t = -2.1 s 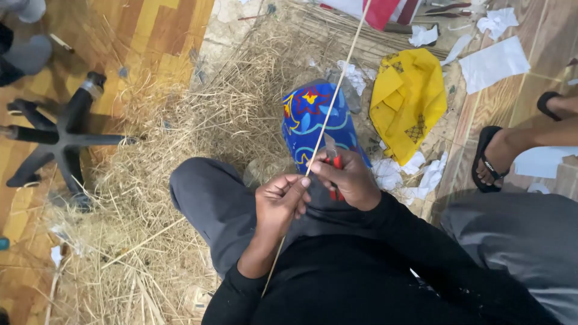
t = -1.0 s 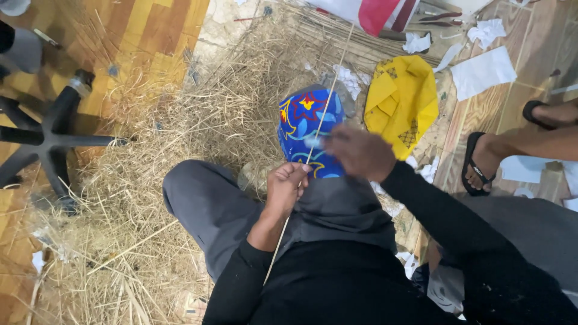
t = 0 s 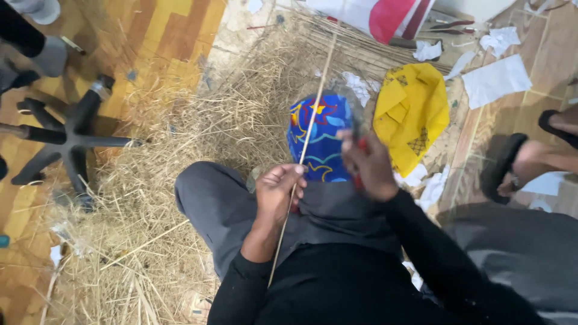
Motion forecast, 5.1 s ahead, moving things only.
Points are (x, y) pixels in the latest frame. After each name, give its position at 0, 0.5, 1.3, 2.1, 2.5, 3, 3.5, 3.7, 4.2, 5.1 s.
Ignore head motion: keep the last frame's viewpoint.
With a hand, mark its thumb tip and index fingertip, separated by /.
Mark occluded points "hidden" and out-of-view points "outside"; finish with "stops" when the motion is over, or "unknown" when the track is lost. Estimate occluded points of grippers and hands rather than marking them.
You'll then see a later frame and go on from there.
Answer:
thin bamboo stick: (303, 155) (203, 124) (230, 137) (214, 156) (227, 167) (148, 141) (214, 94) (212, 89) (202, 86) (274, 127)
red utility knife: (359, 153) (299, 197) (293, 192) (294, 179) (311, 175) (301, 178) (272, 155) (271, 155) (269, 162) (325, 146)
left hand: (300, 168)/(301, 168) (219, 146)/(221, 143) (248, 172)/(249, 169) (210, 188)/(211, 182) (167, 193)/(177, 180) (129, 135)/(130, 132) (219, 122)/(217, 111) (219, 117)/(219, 109) (219, 110)/(224, 102) (269, 146)/(272, 144)
right hand: (344, 144)/(341, 137) (287, 194)/(283, 192) (278, 189)/(280, 191) (275, 178)/(275, 179) (292, 166)/(283, 153) (285, 190)/(286, 187) (251, 150)/(250, 150) (251, 153)/(249, 153) (248, 157)/(246, 156) (322, 149)/(317, 132)

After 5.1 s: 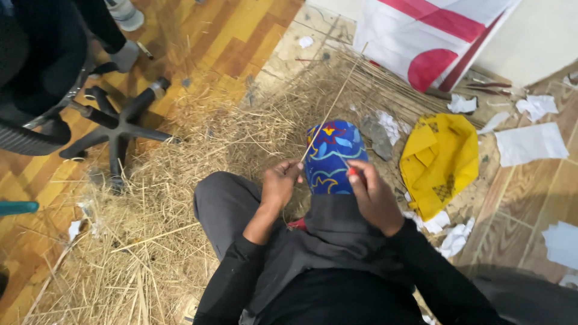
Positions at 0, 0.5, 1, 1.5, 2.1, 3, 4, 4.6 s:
thin bamboo stick: (308, 150) (319, 168) (317, 175) (308, 194) (292, 214) (284, 213) (352, 165) (347, 174)
red utility knife: (356, 175) (346, 165) (345, 168) (354, 157) (340, 176) (388, 122) (368, 180) (364, 184)
left hand: (300, 166)/(303, 165) (315, 177)/(317, 176) (313, 185)/(315, 181) (308, 197)/(309, 192) (290, 223)/(290, 215) (283, 220)/(284, 212) (338, 179)/(340, 179) (330, 193)/(330, 191)
right hand: (353, 178)/(349, 161) (343, 167)/(336, 161) (340, 171)/(340, 170) (349, 158)/(346, 154) (341, 176)/(330, 167) (390, 124)/(388, 116) (368, 183)/(355, 170) (357, 190)/(349, 181)

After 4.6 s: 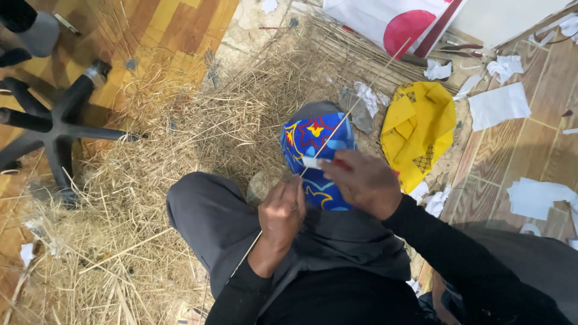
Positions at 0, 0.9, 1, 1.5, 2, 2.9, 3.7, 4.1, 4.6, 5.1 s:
thin bamboo stick: (316, 156) (306, 169) (302, 176) (299, 176) (301, 170) (271, 237) (330, 150) (333, 155) (321, 164) (315, 165)
red utility knife: (336, 165) (338, 164) (350, 148) (347, 148) (358, 131) (337, 152) (367, 156) (360, 160) (370, 131) (380, 118)
left hand: (300, 179)/(300, 177) (297, 186)/(294, 187) (295, 188)/(294, 186) (292, 191)/(290, 186) (292, 188)/(292, 191) (261, 256)/(265, 257) (317, 167)/(321, 172) (323, 172)/(325, 172) (309, 180)/(312, 184) (308, 177)/(307, 179)
right hand: (329, 172)/(319, 164) (333, 171)/(323, 165) (345, 151)/(342, 145) (344, 151)/(338, 150) (357, 137)/(355, 131) (333, 161)/(327, 149) (361, 157)/(358, 139) (351, 170)/(340, 158) (367, 137)/(359, 126) (378, 117)/(376, 111)

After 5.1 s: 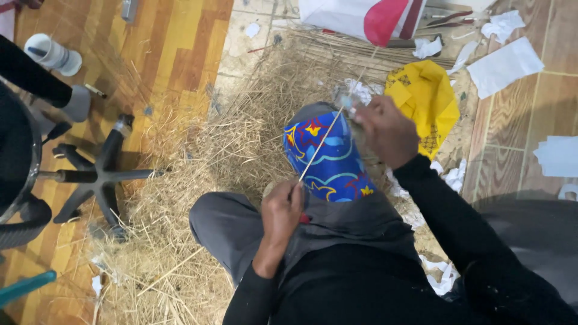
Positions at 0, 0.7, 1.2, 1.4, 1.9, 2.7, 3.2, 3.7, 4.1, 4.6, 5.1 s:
thin bamboo stick: (306, 170) (314, 154) (312, 156) (302, 170) (304, 156) (308, 130) (313, 148) (311, 158) (311, 154) (307, 156) (300, 177)
red utility knife: (363, 115) (344, 142) (332, 165) (362, 122) (352, 139) (338, 126) (335, 159) (345, 135) (340, 141) (336, 144) (343, 131)
left hand: (301, 182)/(301, 184) (307, 175)/(307, 176) (298, 187)/(301, 191) (291, 189)/(293, 191) (262, 146)/(255, 136) (305, 143)/(312, 143) (306, 173)/(309, 172) (302, 182)/(305, 182) (304, 161)/(308, 169) (298, 173)/(302, 179) (294, 188)/(298, 193)
right hand: (360, 114)/(359, 109) (335, 149)/(324, 142) (327, 163)/(325, 158) (354, 123)/(353, 105) (342, 142)/(339, 132) (316, 132)/(325, 105) (323, 167)/(323, 163) (330, 141)/(337, 142) (328, 150)/(336, 148) (327, 151)/(336, 151) (333, 137)/(337, 139)

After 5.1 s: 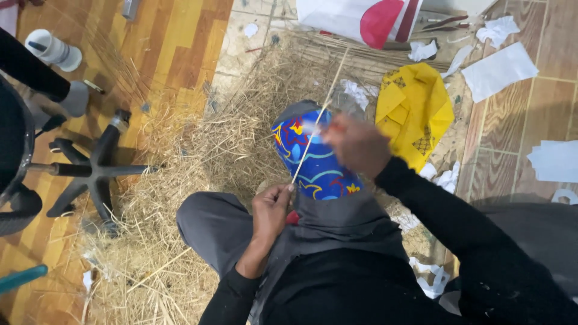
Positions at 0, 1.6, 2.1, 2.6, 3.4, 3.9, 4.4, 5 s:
red utility knife: (338, 130) (353, 154) (359, 148) (376, 145) (335, 55) (355, 84) (357, 96) (353, 92)
left hand: (291, 188)/(295, 192) (193, 304)/(200, 300) unknown
right hand: (329, 136)/(332, 139) (340, 155)/(345, 138) (344, 148)/(351, 135) (361, 142)/(367, 135) (327, 62)/(339, 63) (353, 87)/(358, 88) (357, 97)/(359, 96) (353, 94)/(356, 92)

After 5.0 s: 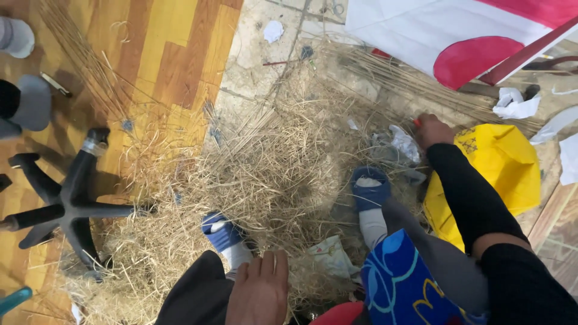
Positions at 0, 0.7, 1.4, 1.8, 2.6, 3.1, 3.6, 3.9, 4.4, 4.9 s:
red utility knife: (418, 124) (467, 109) (369, 302) (455, 278) (377, 296) (407, 268) (357, 256) (376, 324) outside (416, 289)
wider bamboo strip: hidden (437, 36) (342, 234) (308, 235) (348, 246) (276, 235) (276, 242) (325, 247) (354, 274) (373, 273)
left hand: (286, 284)/(279, 250) (294, 269)/(288, 260) (305, 280)/(309, 274) (292, 290)/(297, 279) (313, 301)/(319, 290) (273, 283)/(277, 273) (275, 291)/(278, 281) (303, 303)/(305, 292) (315, 312)/(318, 306) outside/(329, 321)
right hand: (418, 127)/(422, 124) (437, 121)/(446, 111) (325, 297)/(334, 296) (436, 257)/(430, 254) (339, 294)/(338, 280) (379, 255)/(384, 248) (341, 258)/(356, 255) outside/(335, 313) (339, 322)/(342, 313) (383, 277)/(375, 262)

